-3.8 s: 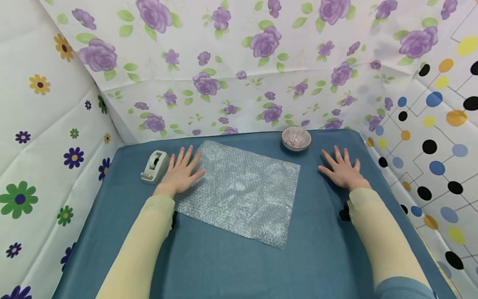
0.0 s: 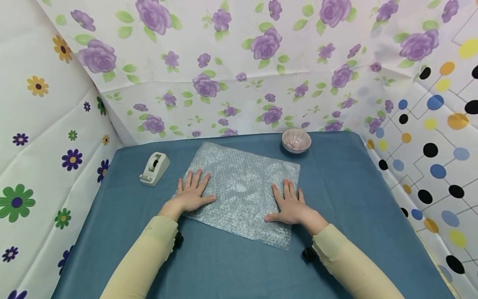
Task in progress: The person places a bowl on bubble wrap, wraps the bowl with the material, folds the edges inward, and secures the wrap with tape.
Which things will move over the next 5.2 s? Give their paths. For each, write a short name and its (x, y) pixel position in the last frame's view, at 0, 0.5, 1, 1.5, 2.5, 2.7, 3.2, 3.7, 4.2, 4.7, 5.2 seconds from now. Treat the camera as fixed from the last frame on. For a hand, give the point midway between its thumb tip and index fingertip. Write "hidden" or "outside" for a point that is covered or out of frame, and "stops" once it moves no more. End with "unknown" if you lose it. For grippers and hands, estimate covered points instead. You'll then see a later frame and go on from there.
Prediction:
left hand: (210, 184) (210, 184) (208, 185) (207, 190) (215, 193) stops
right hand: (265, 198) (265, 198) (265, 198) (266, 196) (268, 188) (269, 187) (270, 186) (275, 186) (288, 167) (298, 156) (301, 150)

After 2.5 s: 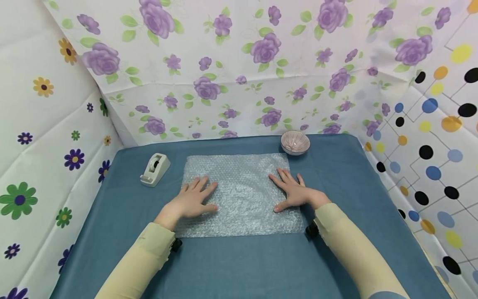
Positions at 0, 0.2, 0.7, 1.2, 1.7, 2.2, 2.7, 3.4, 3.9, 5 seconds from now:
right hand: (267, 189) (268, 188) (269, 187) (274, 187) (287, 169) (297, 158) (300, 152) (296, 148) (291, 150) (292, 153)

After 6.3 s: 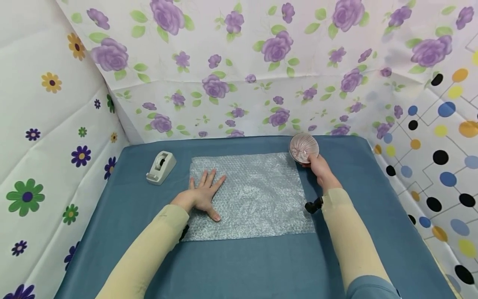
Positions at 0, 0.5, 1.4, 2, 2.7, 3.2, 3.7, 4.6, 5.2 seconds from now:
pink striped bowl: (304, 148) (305, 148) (296, 159) (281, 168) (255, 177) (249, 181) stops
right hand: (302, 157) (302, 157) (294, 169) (281, 178) (259, 183) (253, 186) (252, 186) (256, 179) (257, 179)

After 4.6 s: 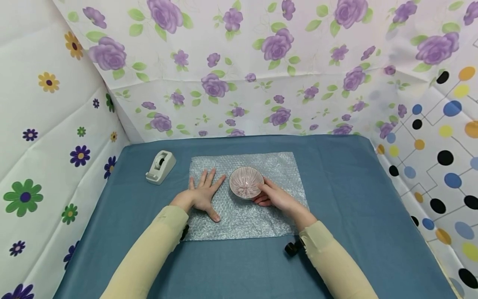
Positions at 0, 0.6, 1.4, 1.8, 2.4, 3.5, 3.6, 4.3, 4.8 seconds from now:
right hand: (256, 179) (256, 179) (261, 181) (270, 184) (281, 196) (297, 210) (297, 209) (296, 196) (296, 195)

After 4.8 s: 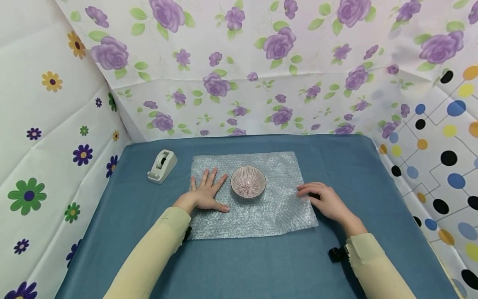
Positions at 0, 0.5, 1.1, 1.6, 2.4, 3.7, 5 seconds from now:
clear bubble wrap sheet: (248, 194) (248, 193) (246, 193) (243, 193) (240, 193) stops
right hand: (297, 195) (295, 190) (287, 182) (281, 175) (259, 172) (252, 172) (245, 183)

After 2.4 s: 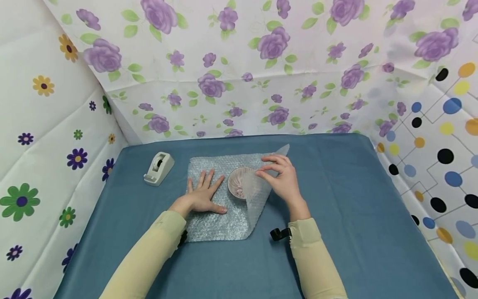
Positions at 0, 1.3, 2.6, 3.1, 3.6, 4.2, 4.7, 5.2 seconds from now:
right hand: (255, 172) (249, 172) (242, 184) (240, 186) (240, 188) (241, 189) (248, 193) (249, 191)

